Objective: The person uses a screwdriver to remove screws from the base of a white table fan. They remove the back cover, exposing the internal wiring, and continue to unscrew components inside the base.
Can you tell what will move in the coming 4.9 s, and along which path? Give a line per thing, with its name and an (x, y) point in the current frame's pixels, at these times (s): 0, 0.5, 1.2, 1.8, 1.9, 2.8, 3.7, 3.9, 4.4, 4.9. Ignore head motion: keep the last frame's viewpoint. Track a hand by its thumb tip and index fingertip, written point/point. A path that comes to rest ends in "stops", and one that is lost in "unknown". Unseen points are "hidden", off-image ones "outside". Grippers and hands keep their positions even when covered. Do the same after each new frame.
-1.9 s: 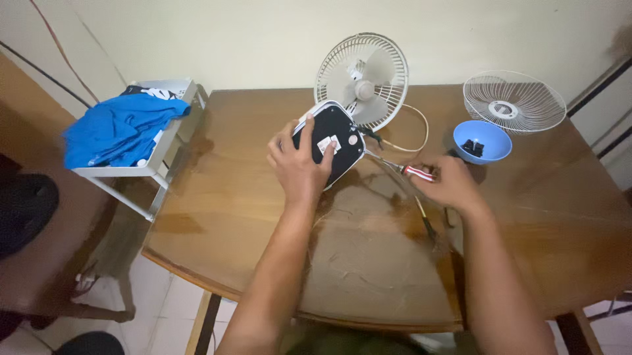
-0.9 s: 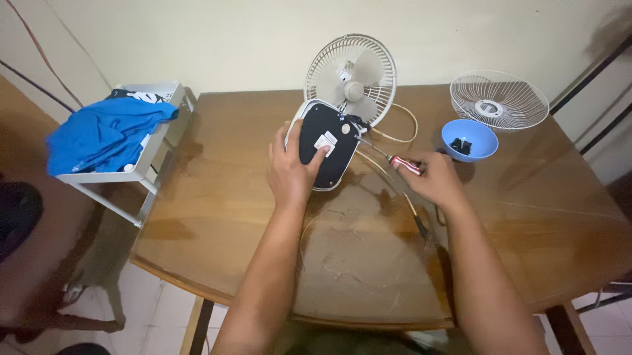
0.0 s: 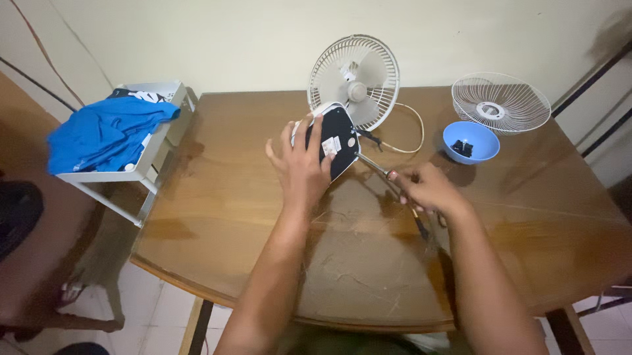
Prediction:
left hand: (331, 156)/(318, 117) (326, 149)/(331, 118) (323, 159)/(295, 122) stops
right hand: (390, 174)/(392, 188) (386, 179)/(386, 169) (381, 177)/(386, 173) (386, 176)/(389, 168) (388, 179)/(392, 166) (391, 177)/(396, 167) (390, 178)/(396, 172) (393, 180)/(400, 165) (388, 185)/(394, 172) (386, 182)/(389, 171)

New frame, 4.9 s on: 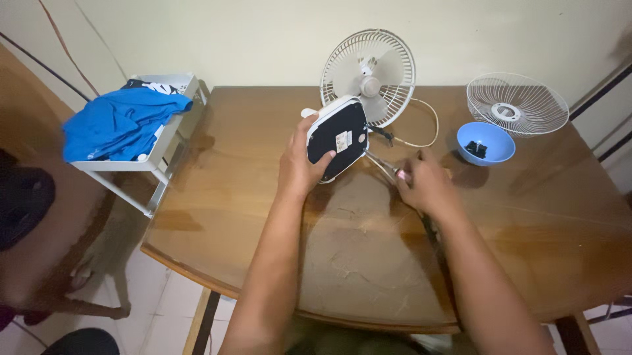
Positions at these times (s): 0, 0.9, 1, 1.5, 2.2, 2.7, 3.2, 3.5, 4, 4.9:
stars-and-stripes screwdriver: (400, 174) (407, 164) (406, 163) (408, 153) (408, 153) (409, 155) (409, 156) (410, 152) (412, 151) (411, 157)
right hand: (399, 180)/(403, 169) (409, 171)/(420, 163) (412, 168)/(420, 152) (429, 147)/(436, 166) (419, 154)/(433, 153) (423, 155)/(434, 163) (425, 150)/(430, 165) (416, 162)/(428, 146) (421, 155)/(428, 145) (434, 150)/(432, 163)

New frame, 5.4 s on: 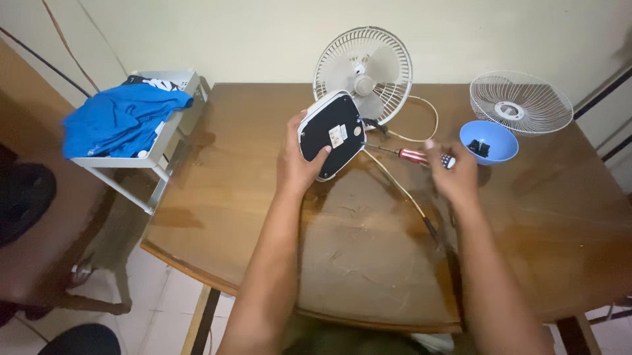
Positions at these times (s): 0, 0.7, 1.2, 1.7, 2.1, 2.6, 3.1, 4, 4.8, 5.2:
stars-and-stripes screwdriver: (409, 155) (410, 154) (409, 155) (408, 153) (408, 153) (415, 150) (431, 144) (526, 140) (483, 131) (420, 139)
small metal screw: hidden (363, 144) (364, 146) (363, 142) (363, 144) hidden hidden (484, 137) hidden hidden
left hand: (329, 148)/(304, 112) (347, 144)/(356, 135) (357, 152)/(361, 136) (355, 152)/(362, 134) (361, 145)/(360, 137) (361, 141)/(361, 138) (359, 146)/(358, 135) (486, 139)/(470, 139) (448, 139)/(448, 137) (364, 131)/(364, 124)
right hand: (426, 142)/(432, 150) (422, 154)/(428, 150) (430, 145)/(437, 150) (422, 159)/(430, 144) (422, 159)/(429, 148) (429, 154)/(435, 145) (444, 149)/(454, 143) (542, 151)/(550, 155) (501, 139)/(510, 139) (439, 142)/(448, 139)

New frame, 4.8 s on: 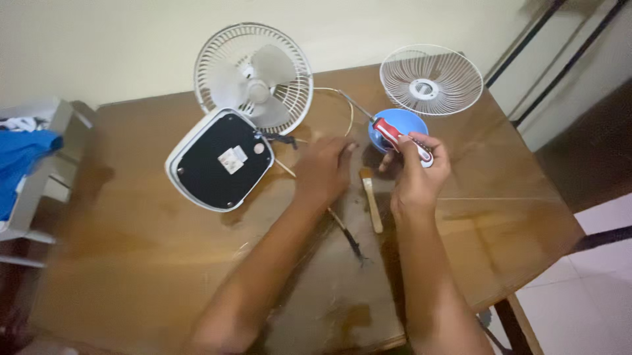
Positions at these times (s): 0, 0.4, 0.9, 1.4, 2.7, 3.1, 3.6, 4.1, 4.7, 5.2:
stars-and-stripes screwdriver: (386, 130) (317, 154) (269, 185) (218, 191) (192, 198) (186, 208) (181, 208) (193, 212) (204, 203) (211, 195)
left hand: (351, 147)/(351, 143) (241, 165)/(239, 157) (196, 174)/(166, 148) stops
right hand: (404, 138)/(414, 135) (337, 156)/(347, 150) (288, 189)/(298, 177) (235, 196)/(243, 184) (198, 196)/(216, 186) (186, 215)/(205, 185) (194, 220)/(204, 190) (209, 229)/(210, 198) (219, 220)/(229, 194) (226, 211)/(232, 185)

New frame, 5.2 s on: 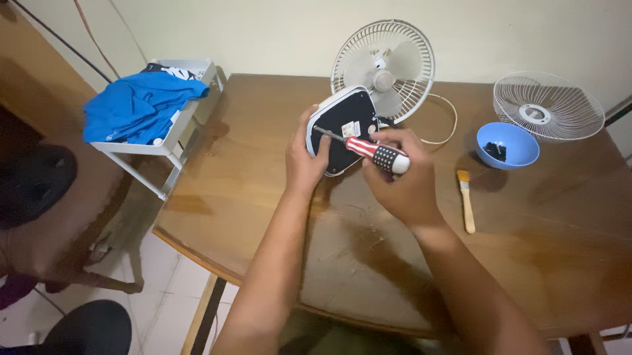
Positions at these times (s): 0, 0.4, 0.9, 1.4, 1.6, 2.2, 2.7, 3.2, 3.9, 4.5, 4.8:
left hand: (327, 135)/(314, 107) (326, 136)/(314, 107) (325, 138)/(314, 108) (325, 136)/(313, 107) (326, 136)/(314, 108) (323, 137)/(312, 107) (324, 135)/(311, 107) (315, 135)/(310, 115) (316, 133)/(318, 125) stops
right hand: (366, 161)/(375, 141) (368, 153)/(383, 145) (368, 148)/(379, 140) (368, 149)/(383, 140) (371, 153)/(390, 139) (365, 153)/(381, 160) (360, 157)/(379, 145) (369, 155)/(387, 144) (375, 148)/(387, 142) (372, 155)/(387, 137) (371, 149)/(383, 144)

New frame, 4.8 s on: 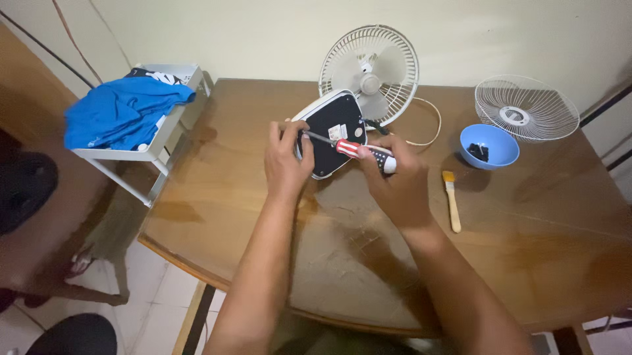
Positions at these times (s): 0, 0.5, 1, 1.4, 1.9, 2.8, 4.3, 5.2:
stars-and-stripes screwdriver: (347, 147) (347, 147) (348, 149) (347, 149) (368, 142) (493, 131) (500, 125) (377, 157)
small metal screw: (302, 131) (303, 130) (304, 131) (303, 130) (309, 127) (410, 134) hidden hidden
left hand: (304, 136)/(306, 128) (305, 136)/(306, 128) (305, 135)/(307, 127) (305, 135)/(305, 128) (307, 130)/(305, 126) (407, 136)/(410, 124) (419, 139)/(428, 133) (314, 157)/(283, 119)
right hand: (359, 149)/(371, 144) (362, 149)/(370, 147) (360, 151)/(371, 148) (359, 160)/(371, 145) (382, 148)/(395, 138) (527, 130)/(532, 133) (535, 123)/(525, 130) (395, 152)/(402, 151)

